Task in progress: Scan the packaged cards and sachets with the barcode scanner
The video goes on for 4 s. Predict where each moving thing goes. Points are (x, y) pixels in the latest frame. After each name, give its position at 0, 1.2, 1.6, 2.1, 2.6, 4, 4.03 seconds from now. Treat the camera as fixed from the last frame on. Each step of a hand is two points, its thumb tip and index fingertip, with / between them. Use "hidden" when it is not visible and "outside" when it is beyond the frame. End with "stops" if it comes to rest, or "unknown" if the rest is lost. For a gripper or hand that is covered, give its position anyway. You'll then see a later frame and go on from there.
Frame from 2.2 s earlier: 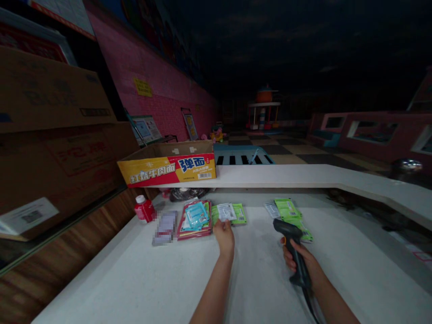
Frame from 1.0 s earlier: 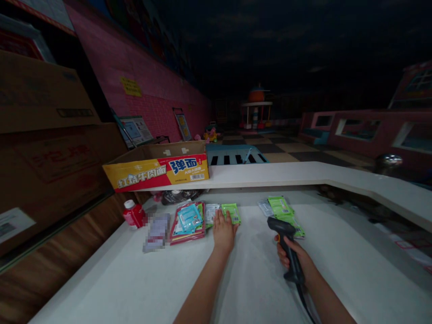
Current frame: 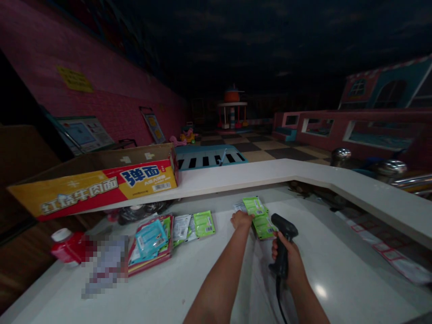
black barcode scanner: (283, 240) (259, 258) (261, 260) (265, 255) stops
green sachet: (253, 206) (204, 224) (204, 224) (205, 225) (192, 229) (195, 224) (195, 224)
left hand: (252, 217)/(248, 218) (208, 237)/(207, 235) (209, 236)/(207, 235) (205, 235)/(205, 235) (192, 233)/(190, 233) (211, 233)/(212, 221) (211, 233)/(212, 221)
right hand: (277, 231)/(274, 235) (249, 261)/(250, 261) (251, 262)/(251, 262) (256, 248)/(254, 251) stops

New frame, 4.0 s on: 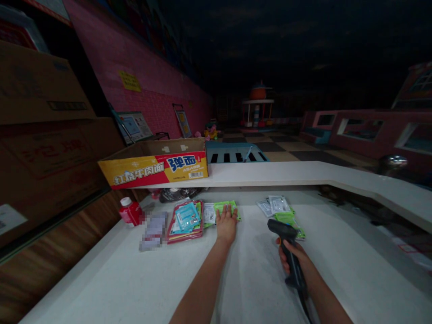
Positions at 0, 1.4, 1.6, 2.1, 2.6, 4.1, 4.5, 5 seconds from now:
black barcode scanner: (289, 247) (312, 241) (304, 242) (289, 251) (291, 250) (291, 249) (291, 249) (314, 242)
green sachet: (286, 220) (271, 215) (250, 212) (241, 213) (241, 213) (214, 210) stops
left hand: (235, 220)/(237, 210) (258, 218)/(261, 219) (243, 217)/(243, 220) (237, 218)/(237, 221) (238, 219)/(237, 222) (224, 222)/(227, 213) (225, 222)/(225, 211) (266, 227)/(268, 220)
right hand: (282, 239)/(277, 242) (308, 230)/(302, 233) (298, 233)/(293, 234) (280, 244)/(279, 247) (283, 244)/(279, 245) (282, 242)/(280, 245) (283, 241)/(280, 244) (307, 232)/(304, 235)

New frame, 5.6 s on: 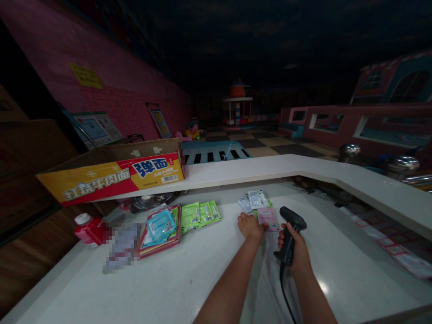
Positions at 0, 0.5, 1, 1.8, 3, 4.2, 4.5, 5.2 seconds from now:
black barcode scanner: (290, 233) (287, 233) (268, 248) (273, 242) (272, 241) (282, 233) (282, 233) (271, 238)
pink sachet: (267, 218) (243, 222) (222, 217) (222, 219) (203, 213) stops
white sachet: (257, 200) (257, 200) (257, 200) (257, 200) (257, 200) (253, 199) (253, 200) (232, 219)
left hand: (266, 225)/(256, 223) (241, 228)/(237, 224) (222, 225)/(222, 223) (222, 226)/(222, 223) (212, 222)/(212, 214) (252, 205)/(244, 203) (251, 209)/(247, 207) (229, 219)/(226, 220)
right hand: (285, 223)/(282, 226) (281, 225)/(279, 229) (258, 244)/(258, 245) (265, 234)/(264, 237) (264, 233)/(263, 238) (275, 222)/(274, 229) (276, 223)/(275, 230) (262, 232)/(263, 235)

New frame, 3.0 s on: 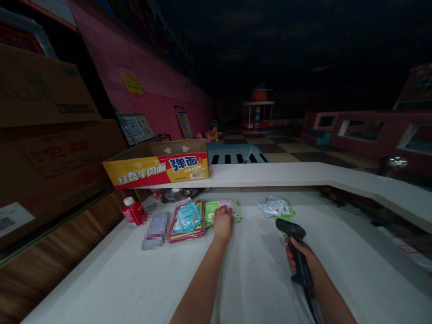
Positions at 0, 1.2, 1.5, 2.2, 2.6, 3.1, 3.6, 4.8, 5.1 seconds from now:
black barcode scanner: (296, 246) (307, 239) (308, 239) (295, 242) (290, 250) (298, 260) (296, 242) stops
white sachet: (274, 206) (275, 203) (275, 203) (255, 218) (255, 221) (255, 221) (255, 220) (220, 209) (221, 208)
left hand: (233, 218)/(233, 211) (273, 208)/(264, 205) (271, 211)/(268, 210) (250, 218)/(247, 219) (248, 218)/(246, 219) (247, 218)/(247, 218) (248, 218)/(246, 219) (222, 216)/(214, 210) (229, 224)/(224, 211)
right hand: (288, 237)/(286, 241) (301, 227)/(298, 235) (301, 228)/(299, 235) (285, 235)/(286, 239) (277, 246)/(280, 248) (285, 258)/(290, 262) (286, 233)/(284, 236) (292, 233)/(286, 236) (291, 233)/(285, 237)

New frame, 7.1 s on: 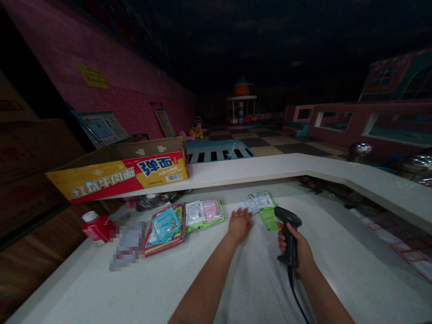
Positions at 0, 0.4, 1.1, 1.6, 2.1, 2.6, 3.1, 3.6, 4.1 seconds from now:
black barcode scanner: (290, 233) (289, 232) (290, 233) (282, 239) stops
white sachet: (250, 207) (251, 204) (247, 221) (237, 220) (237, 221) (238, 222) (210, 210) (211, 211) (207, 210)
left hand: (253, 222)/(253, 214) (250, 211)/(245, 202) (247, 226)/(238, 216) (234, 225)/(231, 220) (235, 225)/(230, 221) (237, 225)/(232, 223) (206, 206)/(206, 207) (203, 206)/(204, 201) (215, 223)/(217, 210)
right hand: (285, 223)/(280, 227) (285, 222)/(280, 227) (285, 223)/(281, 227) (274, 234)/(271, 236) (272, 236)/(272, 238) (275, 231)/(272, 234) stops

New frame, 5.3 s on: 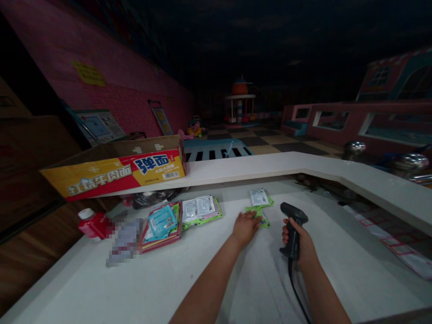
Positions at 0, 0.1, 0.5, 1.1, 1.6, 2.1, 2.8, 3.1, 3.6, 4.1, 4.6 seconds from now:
black barcode scanner: (294, 229) (293, 229) (287, 231) (277, 235) (275, 240) (275, 239) (275, 238) (276, 238) (276, 238) (276, 237) (290, 230)
green sachet: (257, 217) (249, 218) (240, 218) (226, 209) (226, 207) (226, 208) (196, 205) (194, 207) (192, 210) stops
left hand: (259, 226)/(263, 219) (251, 224)/(255, 221) (243, 226)/(232, 222) (227, 218)/(227, 216) (225, 220)/(227, 216) (225, 218)/(226, 217) (192, 210)/(192, 211) unknown
right hand: (288, 218)/(285, 221) (287, 218)/(284, 222) (280, 220)/(278, 225) (268, 230)/(265, 230) (265, 237)/(266, 238) (266, 234)/(264, 237) (266, 231)/(266, 235) (266, 231)/(266, 235) (267, 232)/(266, 235) (267, 230)/(267, 234) (282, 220)/(282, 225)

